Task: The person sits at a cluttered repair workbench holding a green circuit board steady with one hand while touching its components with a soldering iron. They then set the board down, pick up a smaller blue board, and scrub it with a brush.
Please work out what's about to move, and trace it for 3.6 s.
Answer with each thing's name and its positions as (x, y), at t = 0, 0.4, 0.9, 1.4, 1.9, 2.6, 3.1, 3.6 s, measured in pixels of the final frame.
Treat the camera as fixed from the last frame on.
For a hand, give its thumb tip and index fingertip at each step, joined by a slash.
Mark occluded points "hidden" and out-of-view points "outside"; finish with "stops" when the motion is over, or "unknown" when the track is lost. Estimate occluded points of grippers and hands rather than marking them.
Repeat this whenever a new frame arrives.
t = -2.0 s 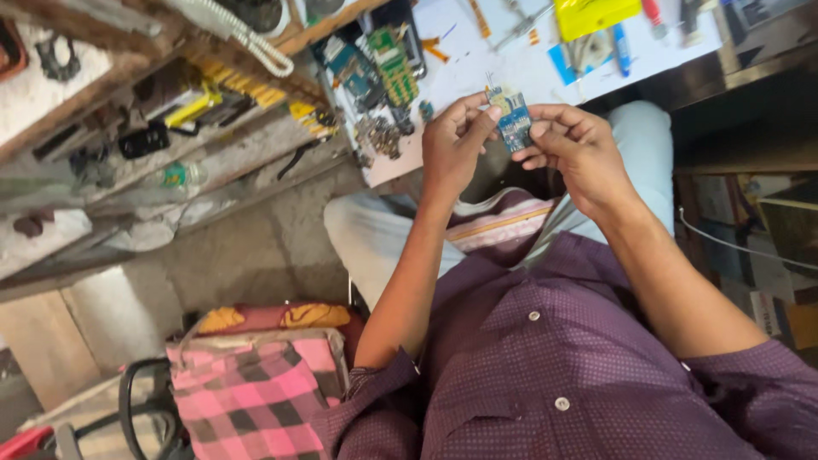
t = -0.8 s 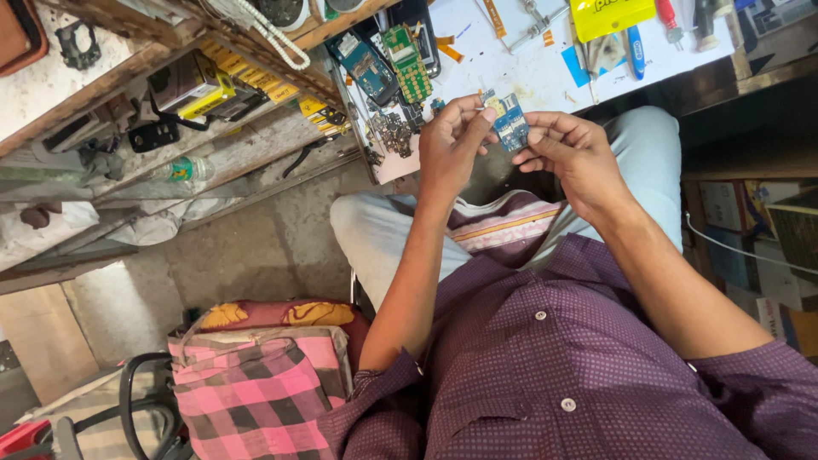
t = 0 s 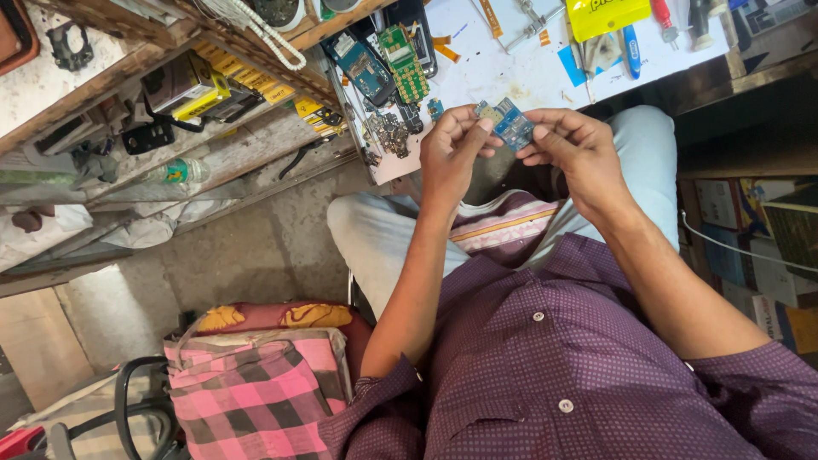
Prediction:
small blue circuit board: (507, 124) (502, 126) (516, 119) (505, 108) (509, 111) (514, 113) (518, 116) (532, 148)
metal circuit board holder: (521, 17) (521, 17) (521, 17) (521, 17) (521, 17) (504, 23) (492, 42) (492, 42)
left hand: (486, 121)/(483, 111) (490, 122)/(486, 100) (498, 119)/(499, 104) (522, 107)/(511, 77) (508, 65)/(502, 33) (495, 69)/(492, 64) (486, 98)/(481, 93) (538, 161)/(535, 128)
right hand: (538, 131)/(526, 118) (517, 152)/(514, 131) (533, 137)/(542, 103) (524, 140)/(519, 121) (521, 145)/(522, 127) (522, 148)/(528, 135) (537, 144)/(544, 132) (564, 143)/(556, 124)

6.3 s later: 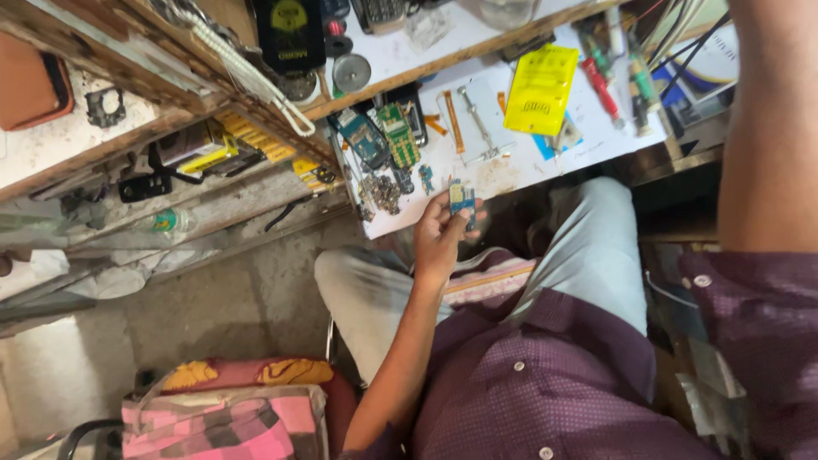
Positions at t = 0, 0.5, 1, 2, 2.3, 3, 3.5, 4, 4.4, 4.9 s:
small blue circuit board: (461, 204) (462, 202) (465, 206) (473, 212) (482, 222) (481, 224) (471, 211) (478, 218) (459, 217) (458, 219)
white and blue toothbrush: hidden hidden hidden (561, 190) (551, 173) (548, 172) (541, 198) (495, 210) (485, 209) (475, 208)
left hand: (465, 209)/(463, 191) (466, 209)/(463, 191) (468, 215)/(465, 194) (476, 224)/(475, 200) (480, 235)/(479, 204) (481, 234)/(483, 203) (478, 223)/(473, 198) (503, 237)/(480, 204) (495, 249)/(482, 228) (482, 228)/(460, 199)

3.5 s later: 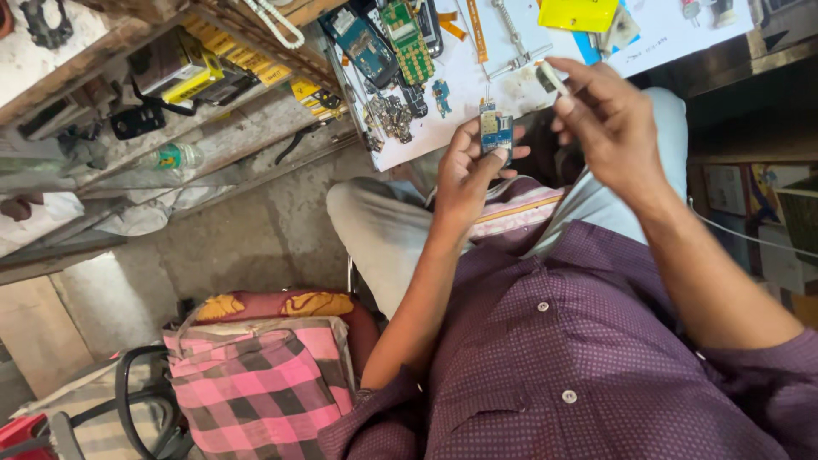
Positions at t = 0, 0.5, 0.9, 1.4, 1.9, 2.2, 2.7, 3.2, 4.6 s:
small blue circuit board: (495, 133) (504, 141) (480, 140) (480, 143) (497, 141) (502, 146) (507, 150) (518, 155) (519, 137)
white and blue toothbrush: (582, 112) (525, 131) (513, 130) (500, 129) (562, 112) (607, 115) (603, 112) (599, 110) (582, 144)
left hand: (504, 147)/(498, 116) (531, 163)/(506, 123) (521, 176)/(508, 152) (508, 153)/(482, 118) (516, 154)/(500, 120) (507, 162)/(496, 118) (508, 163)/(506, 120) (509, 164)/(518, 128) (512, 160)/(506, 110)
right hand: (560, 102)/(552, 73) (517, 94)/(523, 55) (369, 209)/(323, 164) (492, 134)/(503, 49) (553, 112)/(556, 88) (594, 131)/(568, 120) (589, 131)/(554, 135) (613, 134)/(569, 135) (568, 151)/(550, 137)

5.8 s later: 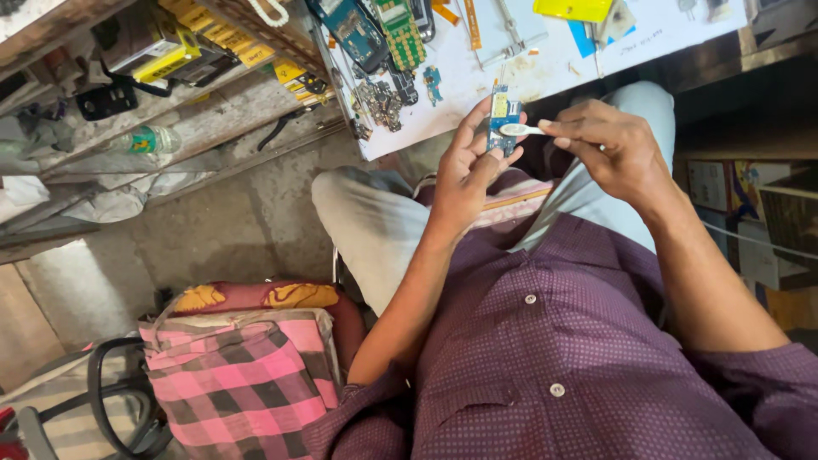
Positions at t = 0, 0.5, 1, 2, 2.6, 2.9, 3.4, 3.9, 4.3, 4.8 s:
small blue circuit board: (504, 124) (506, 119) (510, 134) (516, 147) (513, 139) (516, 140) (515, 136) (499, 139) (510, 149) (516, 150)
white and blue toothbrush: (582, 134) (577, 141) (613, 112) (634, 85) (564, 127) (563, 128) (567, 128) (614, 115) (612, 111) (607, 112)
left hand: (501, 152)/(491, 98) (505, 154)/(493, 98) (502, 166)/(499, 107) (497, 179)/(505, 117) (505, 164)/(510, 115) (507, 166)/(514, 118) (505, 160)/(507, 115) (492, 150)/(493, 113) (498, 157)/(510, 123) (503, 159)/(516, 126)
right hand: (557, 144)/(542, 126) (557, 155)/(536, 134) (601, 129)/(569, 123) (616, 109)/(590, 96) (535, 135)/(534, 123) (533, 136)/(535, 126) (541, 136)/(539, 120) (587, 131)/(580, 115) (576, 130)/(570, 124) (579, 134)/(559, 134)

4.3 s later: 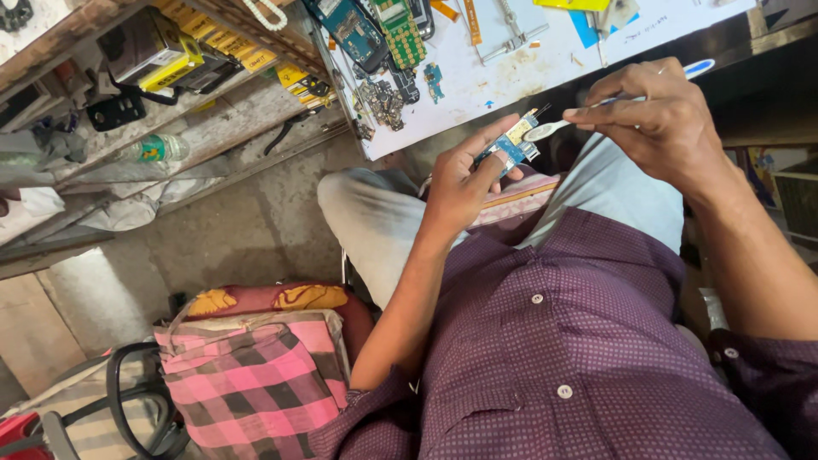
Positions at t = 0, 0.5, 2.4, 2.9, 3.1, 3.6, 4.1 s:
small blue circuit board: (514, 144) (520, 146) (503, 138) (501, 135) (499, 133) (489, 117) (493, 129)
white and blue toothbrush: (619, 101) (613, 102) hidden hidden hidden hidden (585, 97)
left hand: (502, 153)/(513, 117) (507, 154)/(520, 120) (496, 146)/(503, 112) (492, 143)/(501, 108) (490, 143)/(497, 106) (484, 132)/(481, 96) (489, 141)/(494, 108)

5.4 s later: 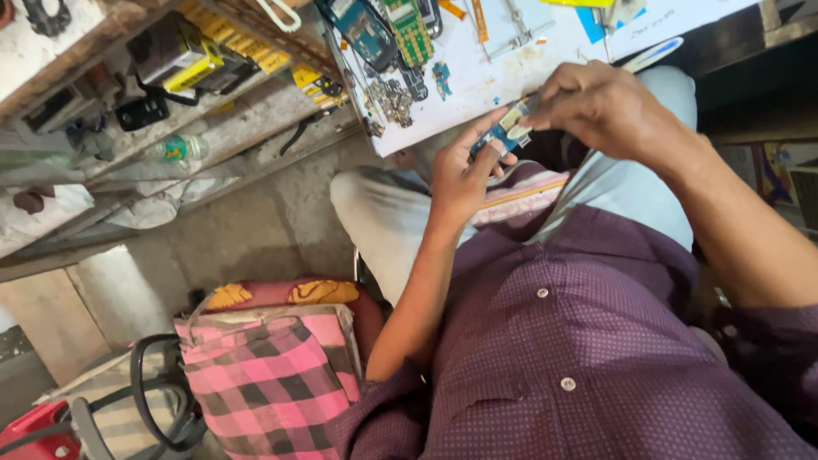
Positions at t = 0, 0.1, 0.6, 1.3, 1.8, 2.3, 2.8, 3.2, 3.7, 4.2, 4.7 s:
small blue circuit board: (502, 134) (502, 131) (501, 132) (505, 133) (502, 133) (504, 127) (483, 116) (496, 120) (494, 122) (501, 120) (505, 122)
white and blue toothbrush: (593, 86) (622, 66) (576, 118) (574, 119) (579, 125) (590, 108) (584, 128) (564, 137) (572, 128) (564, 135) (562, 130)
left hand: (498, 143)/(502, 109) (497, 141)/(499, 108) (498, 141)/(494, 105) (500, 142)/(496, 107) (497, 141)/(494, 109) (499, 140)/(496, 107) (485, 131)/(477, 101) (492, 137)/(486, 103) (493, 139)/(487, 107) stops
right hand: (561, 118)/(535, 114) (569, 97)/(550, 89) (545, 117)/(532, 94) (543, 120)/(532, 96) (544, 122)/(532, 101) (555, 106)/(545, 85) (561, 131)/(555, 110) (545, 132)/(531, 115) (550, 132)/(544, 128) (541, 144)/(525, 124) (539, 142)/(524, 122)

